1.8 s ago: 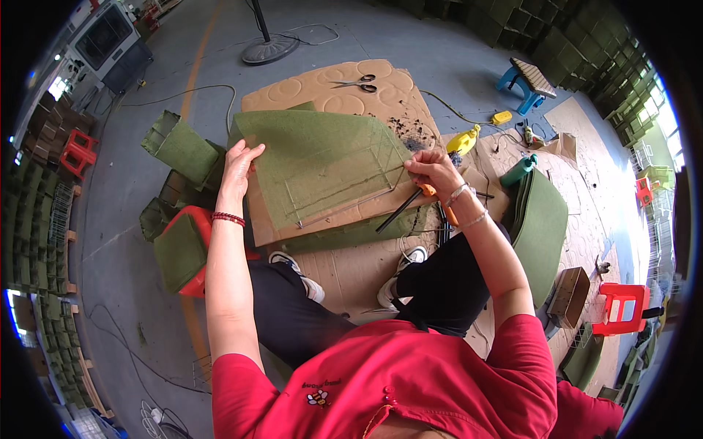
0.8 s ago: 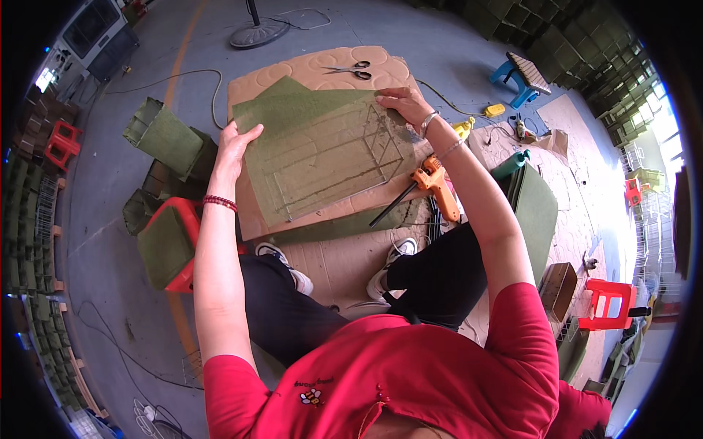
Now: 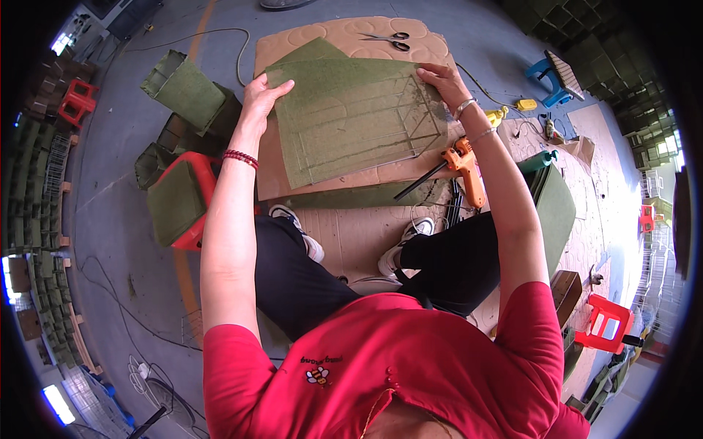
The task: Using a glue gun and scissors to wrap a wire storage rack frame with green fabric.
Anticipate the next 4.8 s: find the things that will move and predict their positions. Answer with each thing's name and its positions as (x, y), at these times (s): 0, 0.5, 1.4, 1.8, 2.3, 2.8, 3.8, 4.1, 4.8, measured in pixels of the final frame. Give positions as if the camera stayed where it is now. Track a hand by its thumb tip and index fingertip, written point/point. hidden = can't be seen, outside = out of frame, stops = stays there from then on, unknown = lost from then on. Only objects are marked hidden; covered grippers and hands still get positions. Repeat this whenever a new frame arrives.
left hand: (293, 83)/(288, 73) (289, 87)/(285, 77) (288, 87)/(283, 77) (288, 89)/(283, 78) (292, 88)/(287, 78) (291, 89)/(286, 78) (359, 141)/(346, 92) (356, 173)/(349, 128) (344, 174)/(338, 130)
right hand: (417, 71)/(415, 68) (411, 71)/(412, 69) (460, 79)/(451, 80) (453, 115)/(443, 123) (416, 143)/(412, 130) (373, 193)/(356, 167) (365, 176)/(360, 140) (359, 177)/(359, 136) unknown

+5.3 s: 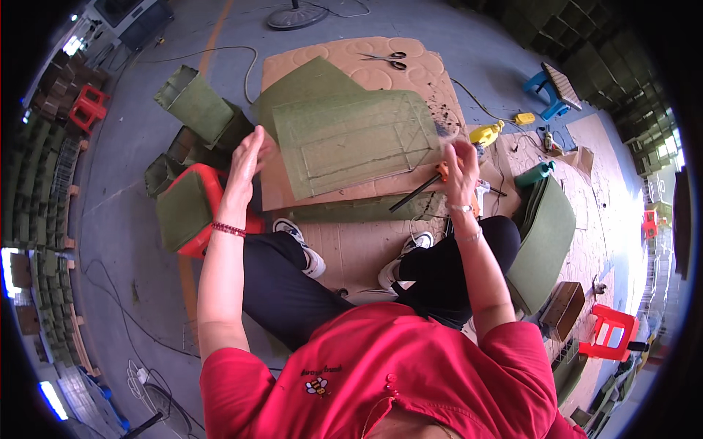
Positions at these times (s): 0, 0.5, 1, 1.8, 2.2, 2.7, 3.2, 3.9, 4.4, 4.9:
green fabric sheet: (346, 134) (352, 136) (340, 124) (333, 144) (334, 143) (337, 154) (349, 147) (345, 173) (334, 148) (333, 147)
wire storage rack frame: (359, 146) (360, 147) (355, 135) (352, 139) (352, 129) (358, 135) (360, 130) (348, 166) (337, 144) (338, 141)
left hand: (259, 130)/(261, 135) (289, 122)/(292, 125) (322, 203)/(323, 191) (329, 75)/(320, 78) (304, 80)/(291, 93) (286, 120)/(287, 124) (286, 133)/(285, 134) (290, 120)/(288, 132) (278, 107)/(280, 118) (272, 130)/(266, 142)
right hand: (447, 146)/(453, 141) (363, 167)/(364, 180) (392, 127)/(384, 132) (395, 171)/(422, 150) (380, 167)/(374, 170) (398, 170)/(396, 165) (398, 171)/(398, 167) (410, 121)/(404, 131) (386, 92)/(392, 107) (394, 113)/(403, 124)

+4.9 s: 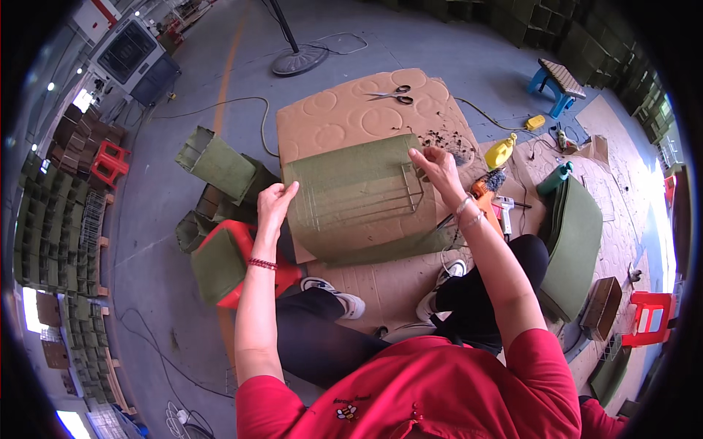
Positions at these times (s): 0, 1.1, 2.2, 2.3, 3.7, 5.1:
left hand: (296, 184)/(293, 196) (305, 225)/(306, 226) (304, 227)/(306, 228) (304, 226)/(306, 227) (306, 225)/(292, 239) (315, 221)/(305, 232)
right hand: (410, 152)/(420, 160) (415, 205)/(420, 210) (418, 205)/(422, 212) (418, 205)/(423, 212) (415, 202)/(419, 199) (419, 202)/(420, 198)

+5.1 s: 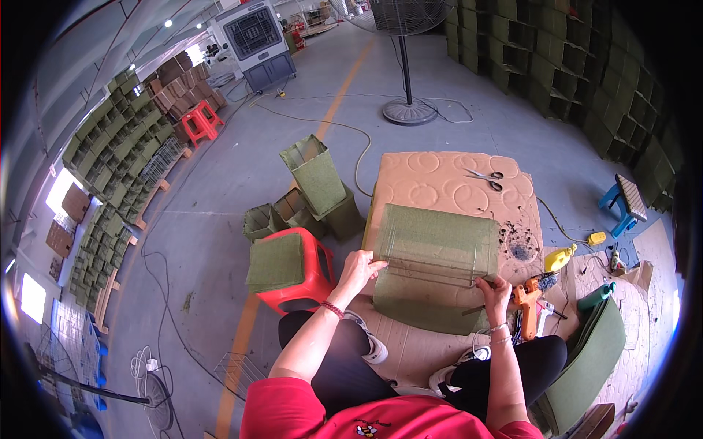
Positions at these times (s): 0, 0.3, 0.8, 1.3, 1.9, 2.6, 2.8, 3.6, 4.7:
green fabric sheet: (435, 263) (435, 264) (436, 264) (434, 267) (433, 257) (434, 243) (435, 240) (437, 241) (436, 250)
left hand: (386, 264)/(373, 270) (383, 267)/(364, 271) (385, 266)/(368, 269) (384, 264)/(374, 268) (382, 252)/(371, 258) (390, 208)/(378, 212) (391, 213)/(382, 219) (385, 253)/(379, 257) (386, 264)/(381, 267)
right hand: (478, 281)/(480, 278) (478, 280)/(479, 279) (476, 283)/(480, 280) (475, 282)/(480, 279) (476, 273)/(481, 278) (484, 226)/(491, 231) (484, 227)/(491, 234) (481, 266)/(485, 267) (477, 277)/(477, 278)

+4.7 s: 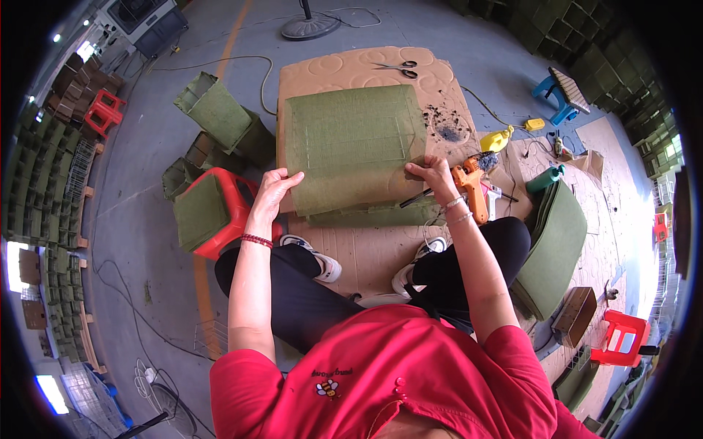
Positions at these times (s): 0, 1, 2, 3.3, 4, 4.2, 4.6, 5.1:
green fabric sheet: (355, 146) (352, 147) (353, 149) (352, 135) (355, 121) (349, 113) (352, 118) (352, 119)
wire storage rack frame: (355, 136) (356, 137) (354, 136) (354, 133) (358, 120) (350, 113) (354, 121) (353, 122)
left hand: (304, 173)/(300, 178) (300, 174)/(299, 175) (303, 175)/(293, 183) (310, 171)/(298, 183) (298, 148)/(294, 150) (296, 128)/(294, 128) (301, 122)/(293, 126) (301, 136)/(298, 137)
right hand: (408, 166)/(409, 167) (405, 168)/(407, 169) (407, 170)/(408, 170) (401, 167)/(412, 168) (407, 141)/(412, 144) (407, 116)/(412, 121) (409, 110)/(414, 114) (408, 113)/(415, 115)

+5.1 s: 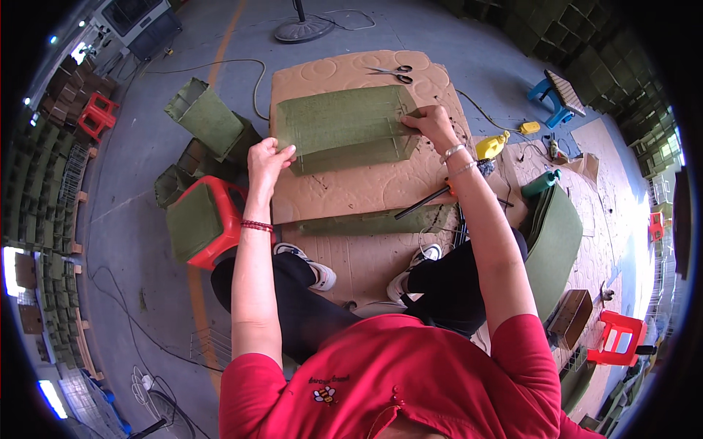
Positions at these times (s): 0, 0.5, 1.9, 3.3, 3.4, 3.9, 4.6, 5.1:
left hand: (294, 146)/(290, 147) (296, 154)/(282, 150) (289, 155)/(277, 146) (287, 154)/(264, 138) (285, 154)/(263, 139) (289, 151)/(263, 131) (316, 159)/(331, 126) (349, 156)/(364, 147)
right hand: (404, 121)/(411, 123) (410, 126)/(420, 131) (413, 140)/(411, 145) (403, 138)/(405, 143) (403, 138)/(405, 142) (401, 136)/(405, 141) (401, 136)/(409, 143) (401, 139)/(410, 148)

